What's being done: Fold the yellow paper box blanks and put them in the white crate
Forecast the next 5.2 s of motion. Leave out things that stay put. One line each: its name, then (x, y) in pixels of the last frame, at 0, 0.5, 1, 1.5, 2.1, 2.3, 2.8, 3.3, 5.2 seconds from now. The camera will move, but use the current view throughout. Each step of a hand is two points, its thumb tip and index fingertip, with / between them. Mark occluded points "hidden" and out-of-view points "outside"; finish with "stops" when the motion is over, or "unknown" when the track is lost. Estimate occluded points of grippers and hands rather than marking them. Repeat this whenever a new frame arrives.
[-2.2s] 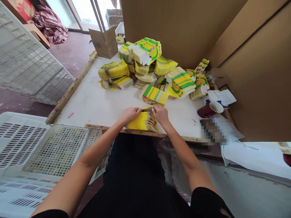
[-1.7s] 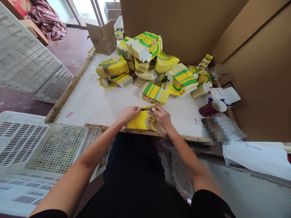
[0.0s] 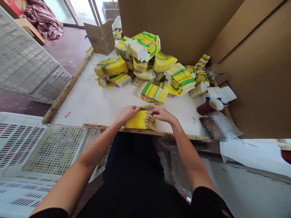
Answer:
left hand: (140, 107)/(137, 111) (140, 106)/(137, 112) (140, 107)/(137, 112) (140, 107)/(137, 111) (140, 107)/(137, 111) (140, 107)/(137, 112) (140, 108)/(140, 105) (139, 107)/(140, 104) (134, 132)/(131, 106)
right hand: (154, 116)/(148, 116) (154, 107)/(148, 105) (154, 108)/(148, 106) (154, 110)/(148, 107) (152, 108)/(147, 106) (151, 107)/(148, 108) (147, 104)/(146, 105) (141, 106)/(137, 104) (148, 131)/(151, 113)

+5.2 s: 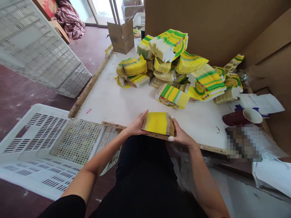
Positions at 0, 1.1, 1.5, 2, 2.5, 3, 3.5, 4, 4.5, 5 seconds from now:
stack of yellow-green box blanks: (158, 124) (128, 94) stops
stack of yellow-green box blanks: (132, 67) (132, 67) (132, 67) (130, 68) (132, 71) (131, 70) (123, 62) (120, 31) (168, 113) (162, 120)
left hand: (150, 136)/(148, 109) (107, 80)/(111, 86) (107, 63)/(115, 76) (115, 61)/(125, 74) (119, 60)/(130, 72) (123, 58)/(133, 70) (117, 63)/(122, 63) (112, 39)/(122, 43) (160, 119)/(163, 103) (163, 118)/(159, 110)
right hand: (165, 137)/(168, 117) (142, 82)/(147, 79) (141, 67)/(146, 63) (136, 65)/(140, 64) (135, 67)/(139, 66) (133, 68)/(137, 66) (123, 72)/(125, 67) (126, 50)/(132, 57) (161, 124)/(165, 117) (158, 125)/(157, 128)

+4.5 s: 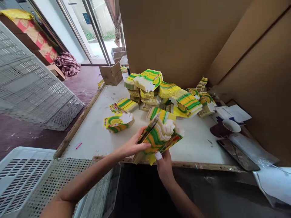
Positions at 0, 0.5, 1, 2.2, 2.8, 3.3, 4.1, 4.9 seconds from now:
stack of yellow-green box blanks: (157, 138) (155, 143) (164, 146) (161, 140) (159, 140) (159, 141) (160, 139) (161, 137)
left hand: (151, 145)/(152, 128) (157, 141)/(152, 132) (158, 151)/(157, 128) (160, 153)/(158, 127) (161, 153)/(159, 129) (159, 151)/(158, 128) (160, 148)/(157, 125) (159, 148)/(158, 124)
right hand: (154, 150)/(157, 140) (152, 150)/(153, 153) (152, 154)/(152, 163) (167, 136)/(166, 137) (164, 138)/(165, 132) (181, 136)/(182, 134) (206, 183)/(205, 185) (160, 151)/(163, 129)

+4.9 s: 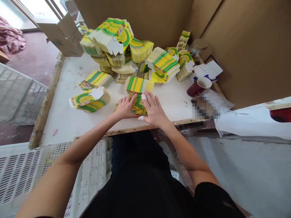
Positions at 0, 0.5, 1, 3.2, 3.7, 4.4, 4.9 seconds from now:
stack of yellow-green box blanks: (138, 105) (142, 113) (137, 115) (139, 118) (140, 118) (138, 119) (138, 120)
single yellow printed box blank: (85, 85) (85, 85) (85, 85) (85, 85) (85, 83) (134, 92) (137, 104)
left hand: (139, 117)/(135, 94) (143, 126)/(143, 102) (126, 104)/(132, 104) unknown
right hand: (138, 118)/(139, 97) (148, 111)/(152, 100) (149, 110)/(150, 101) (149, 107)/(150, 105) (149, 107)/(150, 105) (148, 106)/(149, 105) (146, 108)/(147, 101)

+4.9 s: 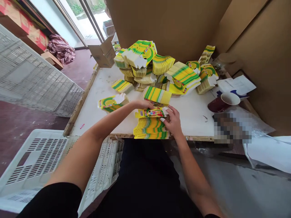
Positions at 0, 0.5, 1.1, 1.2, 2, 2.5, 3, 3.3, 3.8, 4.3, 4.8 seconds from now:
stack of yellow-green box blanks: (151, 128) (151, 126) (150, 124) (150, 124) (150, 118) (150, 122) stops
left hand: (154, 110)/(155, 112) (154, 99)/(152, 107) (156, 110)/(153, 113) (157, 110)/(152, 114) (153, 103)/(155, 108) (152, 108)/(153, 112) (135, 106)/(145, 108) (135, 108)/(144, 108) (136, 108)/(144, 104) (145, 108)/(145, 110) (143, 107)/(143, 112)
right hand: (161, 117)/(162, 110) (165, 112)/(159, 112) (152, 143)/(144, 128) (155, 139)/(145, 128) (155, 127)/(155, 108) (156, 133)/(157, 113) (156, 134)/(159, 114) (157, 131)/(160, 112) (162, 121)/(167, 107) (161, 122)/(164, 108) (156, 130)/(159, 111)

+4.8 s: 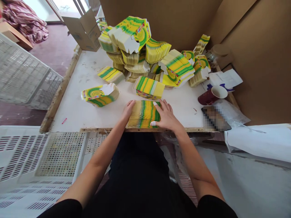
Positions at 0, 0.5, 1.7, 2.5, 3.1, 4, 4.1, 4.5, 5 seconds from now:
stack of yellow-green box blanks: (143, 114) (146, 114) (146, 116) (143, 106) (149, 109) (142, 111) (142, 111) (137, 113) (138, 110)
left hand: (136, 99)/(136, 104) (145, 108)/(140, 94) (145, 125)/(148, 100) (127, 119)/(123, 107) (145, 120)/(140, 100) (140, 123)/(142, 99) (138, 123)/(139, 100) (132, 110)/(128, 97) (122, 97)/(129, 97)
right hand: (149, 123)/(152, 104) (147, 124)/(151, 105) (146, 127)/(146, 107) (145, 120)/(148, 98) (147, 117)/(139, 114) (149, 119)/(148, 104) (149, 118)/(147, 104) (148, 118)/(147, 104) (149, 116)/(148, 104)

